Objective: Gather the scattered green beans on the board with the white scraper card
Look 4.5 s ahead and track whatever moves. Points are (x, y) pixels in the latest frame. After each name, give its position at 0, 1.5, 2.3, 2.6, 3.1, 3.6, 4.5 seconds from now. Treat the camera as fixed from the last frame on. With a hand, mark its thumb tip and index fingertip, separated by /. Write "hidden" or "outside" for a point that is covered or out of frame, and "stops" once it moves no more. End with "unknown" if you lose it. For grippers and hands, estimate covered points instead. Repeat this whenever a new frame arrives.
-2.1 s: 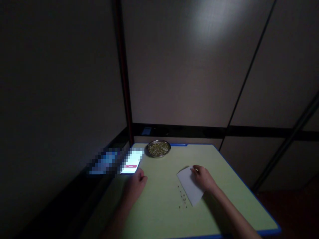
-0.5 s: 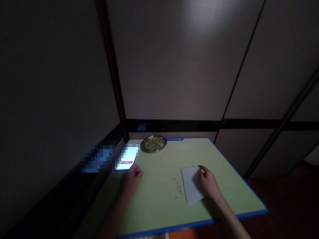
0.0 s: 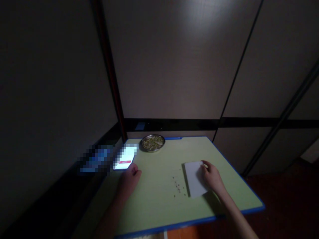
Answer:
white scraper card: (196, 179) (191, 181) (203, 177) (201, 160) (192, 165) (194, 185) (195, 205)
right hand: (203, 166)/(202, 161) (198, 168)/(196, 162) (207, 162)/(205, 161) (202, 148)/(202, 149) (187, 153)/(191, 156) (188, 170)/(192, 172) (186, 186)/(191, 188)

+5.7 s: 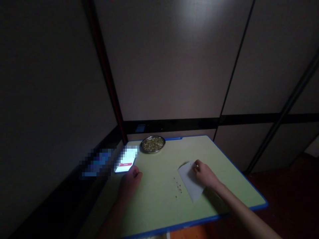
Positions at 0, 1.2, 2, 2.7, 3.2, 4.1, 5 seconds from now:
white scraper card: (192, 181) (176, 170) (165, 166) (154, 167) (154, 173) (170, 198) (149, 186)
left hand: (139, 174)/(137, 176) (141, 168)/(141, 168) (159, 163)/(162, 153) (155, 164)/(153, 161) (154, 171)/(152, 165) (172, 186)/(172, 181) unknown
right hand: (195, 168)/(194, 168) (179, 161)/(178, 160) (173, 163)/(172, 164) (197, 174)/(193, 172) (197, 175)/(193, 174) (198, 170)/(196, 170) (198, 171)/(196, 171)

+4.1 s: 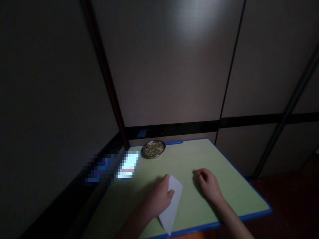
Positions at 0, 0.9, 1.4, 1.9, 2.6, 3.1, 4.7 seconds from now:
white scraper card: (170, 203) (149, 191) (139, 185) (144, 196) (144, 197) (144, 197) (138, 200)

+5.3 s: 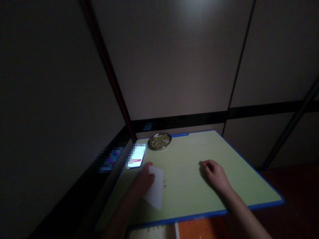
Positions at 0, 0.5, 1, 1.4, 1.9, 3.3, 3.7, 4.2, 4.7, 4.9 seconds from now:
white scraper card: (155, 187) (157, 182) (164, 187) (165, 188) (164, 187) (168, 188) (169, 188) (170, 188) stops
scattered green beans: (165, 185) (172, 186) (174, 190) (174, 190) (175, 191) (177, 191) stops
left hand: (150, 176)/(152, 165) (154, 172)/(156, 161) (161, 175)/(164, 163) (162, 176)/(165, 163) (161, 175)/(164, 162) (165, 176)/(169, 164) (166, 176)/(170, 163) (167, 176)/(171, 163) stops

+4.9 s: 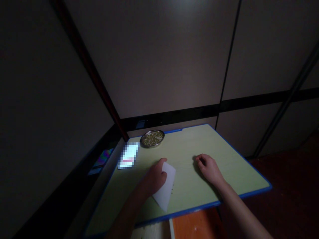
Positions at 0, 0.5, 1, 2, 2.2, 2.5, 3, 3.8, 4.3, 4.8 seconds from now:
white scraper card: (165, 186) (166, 185) (166, 187) (173, 187) (174, 186) (172, 183) (174, 185) stops
scattered green beans: (172, 189) (174, 189) (175, 189) (181, 192) stops
left hand: (162, 174)/(166, 160) (163, 173)/(167, 160) (163, 174)/(167, 161) (170, 174)/(174, 161) (171, 175)/(176, 164) (171, 172)/(176, 160) (174, 174)/(182, 162) stops

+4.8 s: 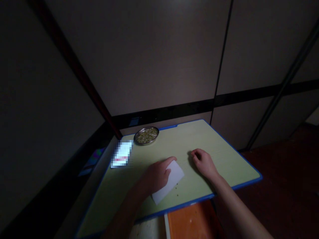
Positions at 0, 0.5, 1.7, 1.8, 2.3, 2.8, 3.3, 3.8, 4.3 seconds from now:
white scraper card: (168, 182) (167, 183) (162, 188) (161, 188) (162, 192) (167, 192) (166, 190) (168, 190) (168, 189)
left hand: (169, 171)/(176, 159) (167, 172)/(173, 159) (164, 176)/(172, 163) (162, 176)/(170, 163) (161, 176)/(164, 163) (163, 177)/(164, 164) (161, 175)/(161, 163) stops

